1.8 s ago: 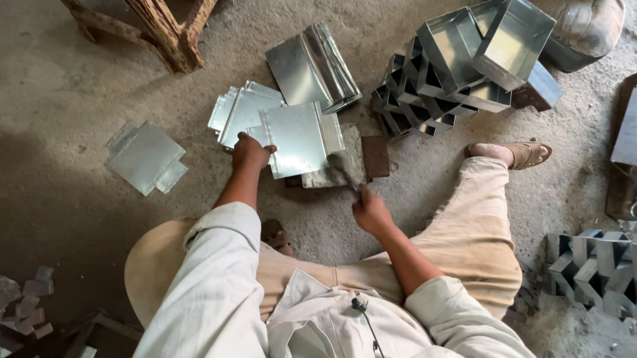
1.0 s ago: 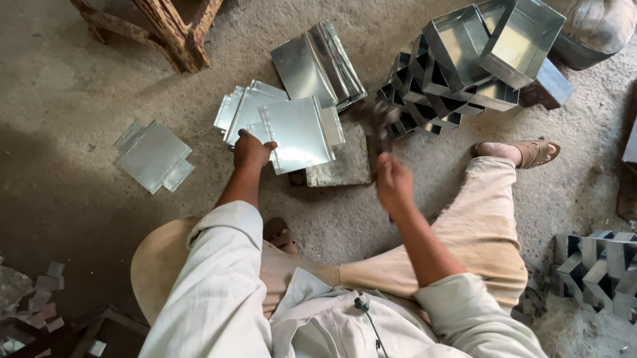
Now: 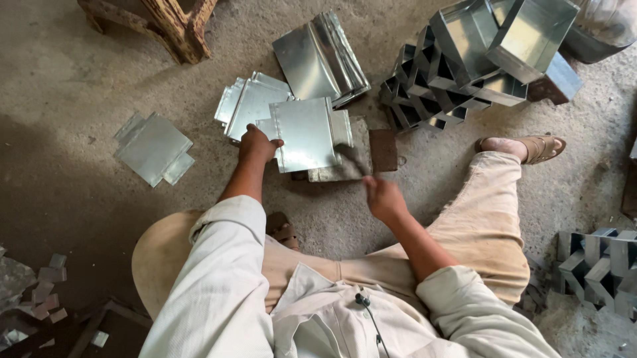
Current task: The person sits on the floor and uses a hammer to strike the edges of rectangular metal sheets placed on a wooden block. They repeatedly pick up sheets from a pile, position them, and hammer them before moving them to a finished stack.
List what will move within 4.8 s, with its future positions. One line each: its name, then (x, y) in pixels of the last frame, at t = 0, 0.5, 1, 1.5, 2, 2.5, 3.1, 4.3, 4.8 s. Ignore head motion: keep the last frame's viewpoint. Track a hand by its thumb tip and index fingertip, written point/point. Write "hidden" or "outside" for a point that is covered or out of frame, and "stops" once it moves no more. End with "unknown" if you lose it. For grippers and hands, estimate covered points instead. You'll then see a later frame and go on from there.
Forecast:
hammer: (360, 169) (385, 161) (403, 133) (371, 161) (351, 159) (351, 159) (350, 162) (358, 128) (358, 140)
left hand: (283, 143)/(248, 128) (282, 143)/(251, 129) (286, 142)/(255, 131) (290, 142)/(264, 129) (278, 146)/(239, 126) (276, 149)/(239, 130) stops
right hand: (370, 173)/(371, 181) (379, 165)/(373, 164) (392, 151)/(384, 155) (369, 162)/(382, 178) (349, 167)/(357, 165) (352, 169)/(353, 168) (349, 171)/(359, 179) (353, 145)/(360, 155) (352, 153)/(356, 159)

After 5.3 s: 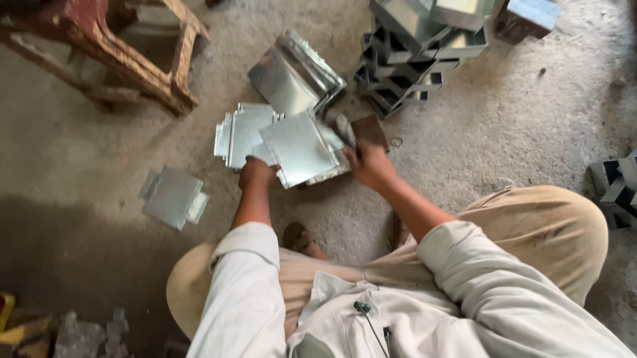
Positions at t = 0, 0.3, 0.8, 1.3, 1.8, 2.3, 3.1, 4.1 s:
hammer: (348, 139) (376, 134) (379, 120) (390, 94) (364, 103) (361, 113) (373, 133) (387, 110)
left hand: (281, 167)/(246, 159) (282, 166)/(252, 160) (282, 168)/(254, 163) (283, 170)/(254, 164) (284, 172)/(254, 163) (285, 172)/(259, 165) (286, 172)/(254, 163) (286, 176)/(257, 168)
right hand: (345, 146)/(355, 153) (367, 144)/(367, 128) (362, 139)/(359, 137) (373, 121)/(368, 124) (364, 128)/(362, 137) (365, 128)/(365, 132) (362, 146)/(362, 138) (387, 131)/(373, 134)

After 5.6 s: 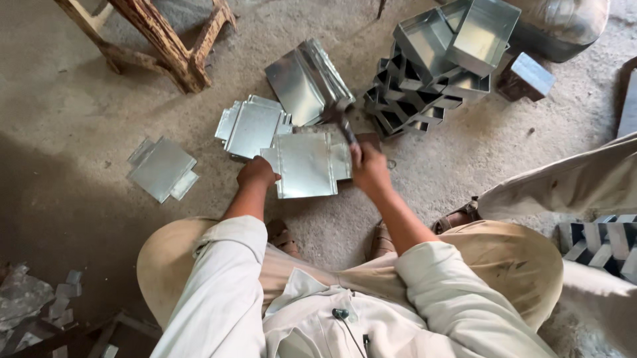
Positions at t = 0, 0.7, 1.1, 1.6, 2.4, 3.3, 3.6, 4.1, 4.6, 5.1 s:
hammer: (348, 132) (365, 111) (349, 145) (348, 158) (359, 104) (356, 140) (351, 148) (383, 103) (436, 109) (418, 115)
notched metal sheet: (305, 165) (304, 165) (305, 166) (305, 166) (307, 164) (307, 164) (307, 163) (308, 157) (322, 144) (330, 154)
left hand: (279, 178)/(259, 166) (282, 175)/(253, 155) (284, 176)/(253, 155) (283, 178)/(253, 157) (284, 176)/(255, 158) (285, 177)/(255, 160) (286, 176)/(256, 160) (280, 155)/(273, 159) (287, 148)/(301, 145) (305, 161)/(282, 156)
right hand: (354, 147)/(358, 154) (364, 131)/(366, 139) (353, 155)/(360, 158) (352, 162)/(360, 163) (359, 130)/(364, 124) (357, 153)/(363, 142) (356, 163)/(361, 149) (373, 127)/(378, 132) (425, 109)/(421, 127) (405, 119)/(405, 133)

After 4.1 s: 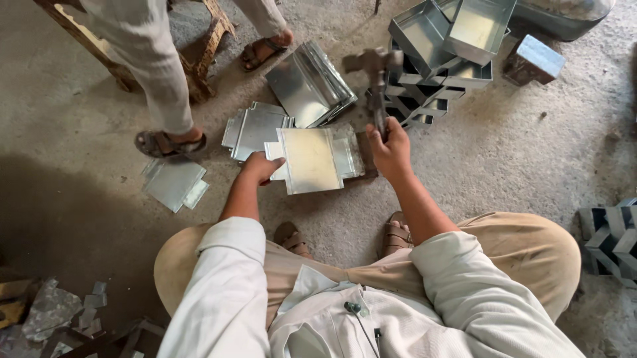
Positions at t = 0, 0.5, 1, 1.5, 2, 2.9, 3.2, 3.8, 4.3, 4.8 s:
hammer: (377, 101) (430, 104) (413, 111) (408, 111) (353, 169) (384, 154) (396, 117) (389, 136) (376, 135) (363, 131)
notched metal sheet: (310, 160) (321, 147) (331, 156) (311, 157) (302, 154) (306, 152) (308, 158) (307, 157) (308, 162) (311, 164)
left hand: (281, 161)/(275, 165) (287, 154)/(300, 150) (306, 165)/(284, 161) (287, 169)/(276, 170) (291, 168)/(256, 164) (288, 170)/(272, 142) (284, 172)/(278, 147) (285, 172)/(276, 147) (286, 177)/(275, 147) (288, 180)/(279, 151)
right hand: (369, 127)/(375, 131) (419, 104)/(417, 123) (400, 116)/(402, 130) (397, 125)/(400, 125) (362, 177)/(359, 169) (364, 168)/(368, 160) (380, 136)/(384, 134) (378, 154)/(381, 153) (372, 155)/(375, 147) (363, 148)/(368, 145)

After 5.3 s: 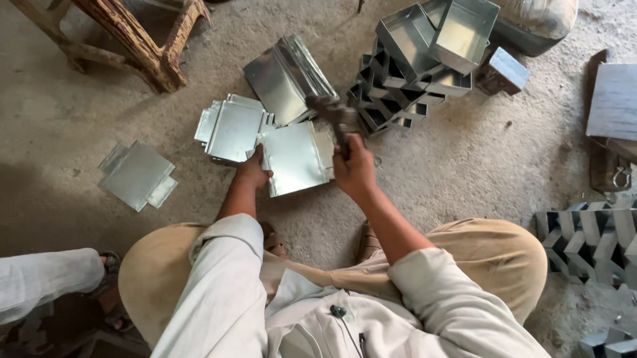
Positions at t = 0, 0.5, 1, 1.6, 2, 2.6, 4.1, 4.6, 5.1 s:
hammer: (341, 134) (344, 140) (334, 147) (341, 125) (330, 154) (338, 134) (332, 150) (331, 129) (325, 141)
left hand: (271, 174)/(258, 143) (278, 176)/(259, 141) (277, 180)/(260, 147) (278, 179)/(262, 148) (275, 183)/(260, 151) (276, 181)/(263, 148) (276, 190)/(263, 153) stops
right hand: (341, 153)/(343, 147) (344, 159)/(347, 146) (340, 165)/(341, 148) (345, 147)/(348, 138) (337, 175)/(341, 158) (344, 157)/(348, 141) (342, 159)/(346, 143) (334, 157)/(339, 140) (338, 165)/(339, 150)

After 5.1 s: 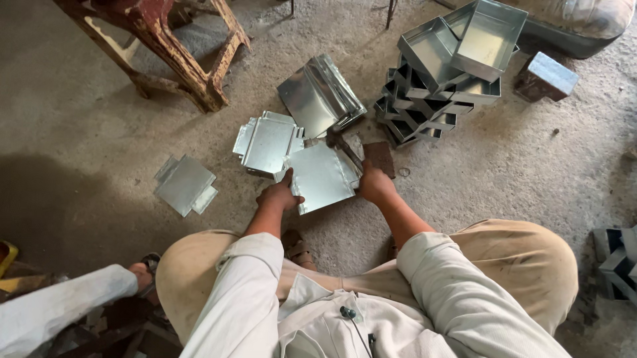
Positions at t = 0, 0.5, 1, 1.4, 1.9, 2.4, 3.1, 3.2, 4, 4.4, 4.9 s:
hammer: (350, 155) (375, 146) (358, 169) (358, 168) (374, 177) (377, 178) (369, 183) stops
notched metal sheet: (321, 177) (320, 172) (316, 169) (304, 156) (299, 152) (197, 159) (185, 194) stops
left hand: (302, 202)/(289, 167) (303, 198)/(289, 164) (303, 194)/(285, 165) (299, 182)/(274, 157) (267, 162)/(271, 167) (201, 174)/(205, 174) (255, 166)/(260, 176) (265, 162)/(269, 173) (272, 176)/(260, 189) (270, 179)/(272, 189) (264, 181)/(262, 195)
right hand: (364, 178)/(364, 163) (369, 161)/(373, 153) (370, 186)/(375, 172) (379, 191)/(379, 181) (375, 196)/(379, 190) (380, 196)/(384, 195) (379, 172)/(391, 164) (384, 167)/(387, 159) (375, 182)/(374, 174) stops

